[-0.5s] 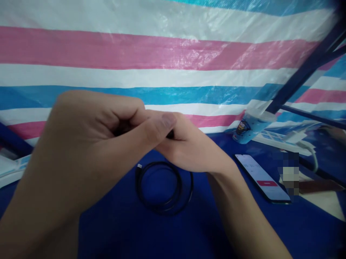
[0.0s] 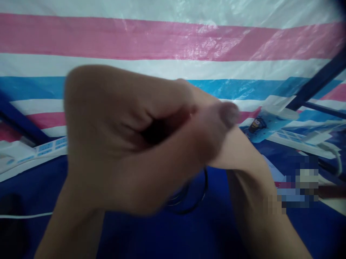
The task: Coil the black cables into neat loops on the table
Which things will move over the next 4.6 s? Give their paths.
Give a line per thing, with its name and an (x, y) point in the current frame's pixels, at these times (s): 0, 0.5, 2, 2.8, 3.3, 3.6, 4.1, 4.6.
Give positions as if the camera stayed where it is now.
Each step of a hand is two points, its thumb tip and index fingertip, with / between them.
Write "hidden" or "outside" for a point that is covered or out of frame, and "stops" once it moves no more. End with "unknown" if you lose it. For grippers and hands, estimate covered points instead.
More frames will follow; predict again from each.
black HDMI cable: hidden (180, 183) (204, 187) (190, 148) (174, 162) (162, 108) (167, 136) (135, 101)

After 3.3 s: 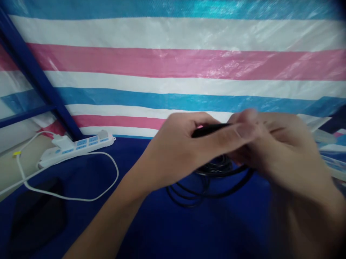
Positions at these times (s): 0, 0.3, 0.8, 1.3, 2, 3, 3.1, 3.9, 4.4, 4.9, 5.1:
black HDMI cable: (211, 169) (209, 130) (211, 150) (180, 119) (203, 131) (207, 164) (210, 154) (198, 118) (205, 132) (183, 118) (186, 117)
left hand: (262, 122)/(239, 147) (188, 81)/(207, 100) (213, 84)/(175, 132) (144, 90)/(145, 117) (179, 69)/(167, 125) (218, 141)/(213, 149) (211, 127)/(205, 135) (175, 91)/(164, 115) (194, 92)/(169, 122) (146, 93)/(149, 117) (151, 90)/(153, 123)
right hand: (243, 114)/(245, 150) (291, 81)/(243, 130) (240, 105)/(213, 127) (190, 145)/(180, 99) (205, 117)/(204, 118) (208, 141)/(190, 136) (212, 136)/(197, 111) (228, 102)/(212, 99) (226, 106)/(210, 108) (297, 108)/(207, 95) (208, 111)/(207, 94)

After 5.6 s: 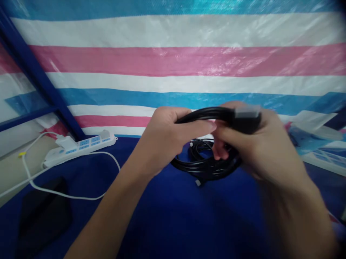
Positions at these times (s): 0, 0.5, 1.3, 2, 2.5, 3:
black HDMI cable: (208, 142) (222, 145) (211, 158) (200, 155) (206, 151) (185, 108)
left hand: (214, 122)/(203, 136) (255, 140)/(229, 91) (222, 154)/(220, 136) (199, 144)/(211, 128) (208, 142)/(208, 132) (159, 102)/(148, 114)
right hand: (210, 126)/(215, 129) (220, 125)/(220, 131) unknown

